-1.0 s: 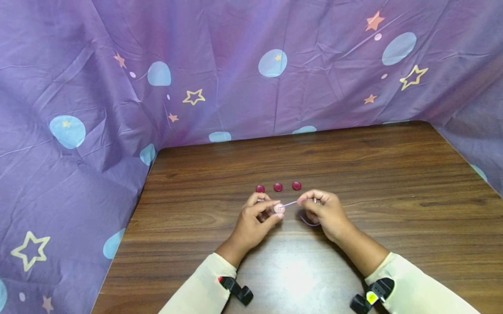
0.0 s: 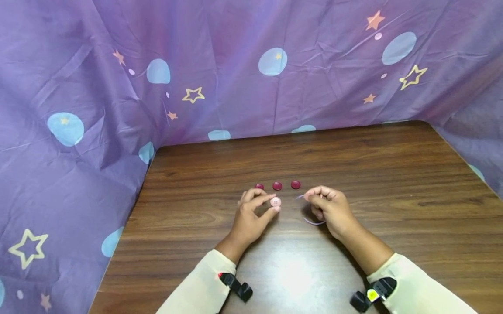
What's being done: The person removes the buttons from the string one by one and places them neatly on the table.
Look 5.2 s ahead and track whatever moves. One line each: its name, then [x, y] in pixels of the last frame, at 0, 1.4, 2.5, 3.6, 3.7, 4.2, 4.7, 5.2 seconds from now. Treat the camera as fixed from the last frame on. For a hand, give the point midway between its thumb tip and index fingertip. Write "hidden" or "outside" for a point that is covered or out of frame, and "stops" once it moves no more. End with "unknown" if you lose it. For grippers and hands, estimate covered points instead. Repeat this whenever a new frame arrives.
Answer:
purple string with buttons: [314, 204] [323, 212] [325, 215] [331, 212] stops
right hand: [312, 197] [321, 206] [326, 203] [333, 195] [333, 195] [333, 195] [333, 196] [329, 199]

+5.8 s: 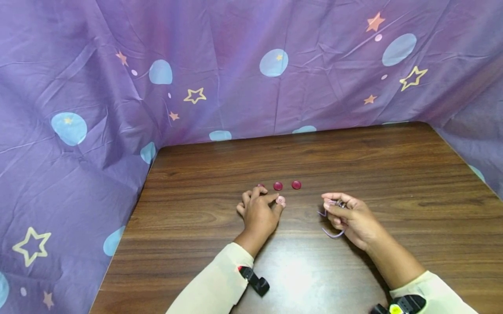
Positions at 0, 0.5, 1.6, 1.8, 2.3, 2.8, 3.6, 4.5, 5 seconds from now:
light pink button: [329, 202] [326, 202] [323, 199] [322, 200] [321, 201] [316, 203] [309, 209] [306, 213] [305, 215]
purple string with buttons: [335, 210] [334, 210] [335, 209] [335, 209] [333, 209] [331, 210] [329, 216] [326, 217] [325, 218]
left hand: [289, 196] [289, 197] [289, 195] [291, 196] [295, 199] [305, 207] [309, 212] stops
right hand: [328, 201] [328, 199] [330, 200] [329, 200] [327, 200] [324, 203] [317, 211] [316, 214] [316, 216]

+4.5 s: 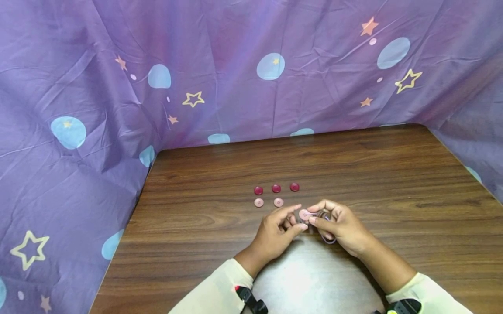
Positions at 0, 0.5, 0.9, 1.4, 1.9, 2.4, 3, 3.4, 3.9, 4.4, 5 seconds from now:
light pink button: [304, 215] [303, 217] [301, 218] [301, 217] [301, 217] [301, 217] [300, 216] [299, 216] [299, 215] [296, 212] [294, 204]
purple string with buttons: [324, 218] [323, 219] [322, 219] [322, 218] [323, 217] [325, 218] [328, 215] [331, 212] [333, 210] stops
left hand: [309, 215] [309, 215] [310, 217] [308, 217] [309, 217] [308, 217] [308, 216] [308, 216] [307, 215] [305, 212] [301, 204]
right hand: [314, 216] [314, 218] [313, 219] [313, 216] [314, 216] [316, 216] [320, 211] [324, 208] [327, 205] stops

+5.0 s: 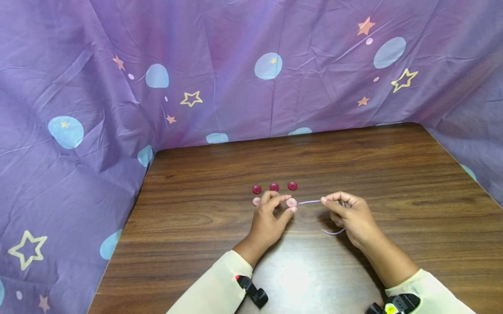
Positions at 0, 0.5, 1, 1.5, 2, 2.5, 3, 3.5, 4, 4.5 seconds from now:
right hand: [327, 201] [327, 201] [327, 201] [327, 201] [328, 201] [328, 201] [328, 201] [329, 197] [338, 191] [339, 189]

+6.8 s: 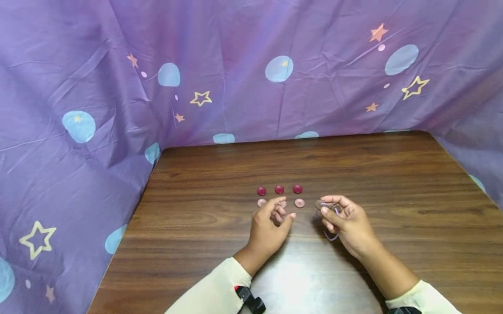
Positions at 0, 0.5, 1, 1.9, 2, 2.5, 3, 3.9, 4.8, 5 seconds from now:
translucent gray button: [319, 204] [303, 212] [293, 210] [286, 218] [286, 218] [285, 218] [284, 218] [284, 217] stops
purple string with buttons: [332, 211] [317, 217] [306, 215] [302, 219] [302, 220] [302, 219] [302, 220] [306, 219] stops
left hand: [296, 206] [296, 214] [294, 213] [293, 216] [293, 217] [293, 218] [293, 218] [293, 218] [290, 216] [289, 216]
right hand: [326, 204] [310, 211] [299, 210] [296, 216] [296, 216] [295, 218] [295, 219] [299, 218] stops

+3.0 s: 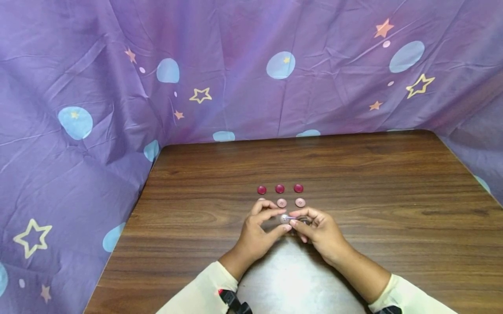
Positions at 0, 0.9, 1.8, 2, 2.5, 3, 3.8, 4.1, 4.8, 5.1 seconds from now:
translucent gray button: [284, 218] [284, 217] [281, 216] [281, 216] [276, 214] [269, 212] [264, 213] stops
left hand: [293, 218] [293, 218] [291, 216] [289, 216] [285, 214] [279, 211] [274, 211] stops
right hand: [295, 219] [300, 219] [301, 218] [302, 217] [304, 214] [306, 214] [307, 211] [313, 209] stops

